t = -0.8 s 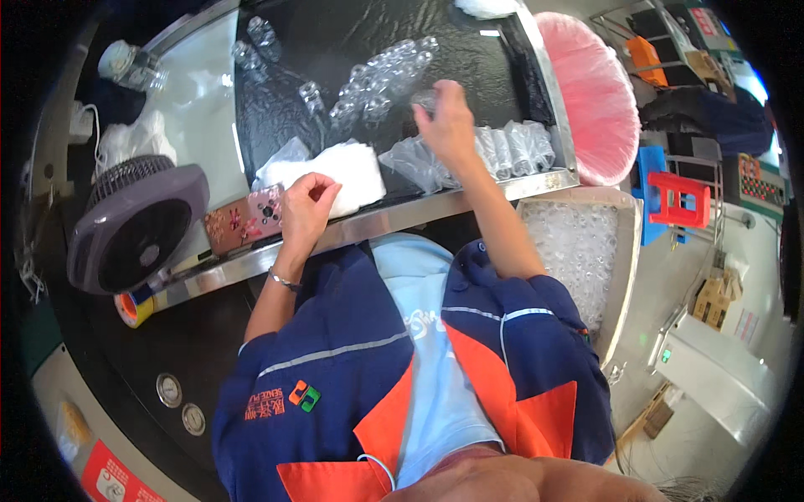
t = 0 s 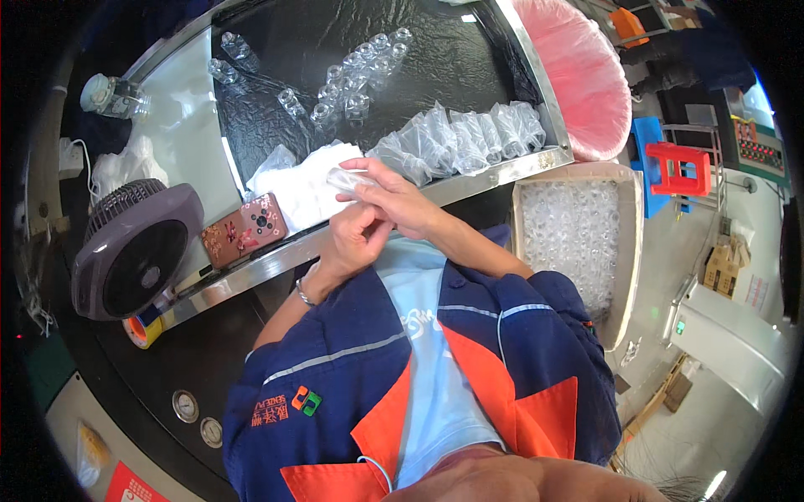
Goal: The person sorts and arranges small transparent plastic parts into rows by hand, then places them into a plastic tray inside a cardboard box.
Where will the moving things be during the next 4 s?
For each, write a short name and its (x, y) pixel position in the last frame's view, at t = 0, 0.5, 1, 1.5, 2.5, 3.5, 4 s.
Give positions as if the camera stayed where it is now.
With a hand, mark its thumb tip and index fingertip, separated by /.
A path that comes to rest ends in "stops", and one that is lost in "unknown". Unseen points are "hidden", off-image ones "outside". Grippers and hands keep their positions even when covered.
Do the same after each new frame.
small clear plastic bottle: (348, 181) (373, 157) hidden hidden hidden hidden hidden
row of plastic-wrapped clear bottles: (457, 139) (475, 140) (483, 140) (491, 140) (497, 136) (487, 137) (497, 147)
left hand: (383, 221)/(382, 215) (383, 166)/(369, 145) (391, 158)/(377, 135) (412, 149)/(399, 127) (412, 150)/(398, 119) (416, 151)/(410, 118) (407, 141)/(395, 112)
right hand: (354, 187)/(341, 171) (416, 141)/(423, 112) (403, 156)/(409, 120) (471, 129)/(472, 110) (501, 128)/(509, 106) (501, 123)/(513, 112) (472, 121)/(494, 111)

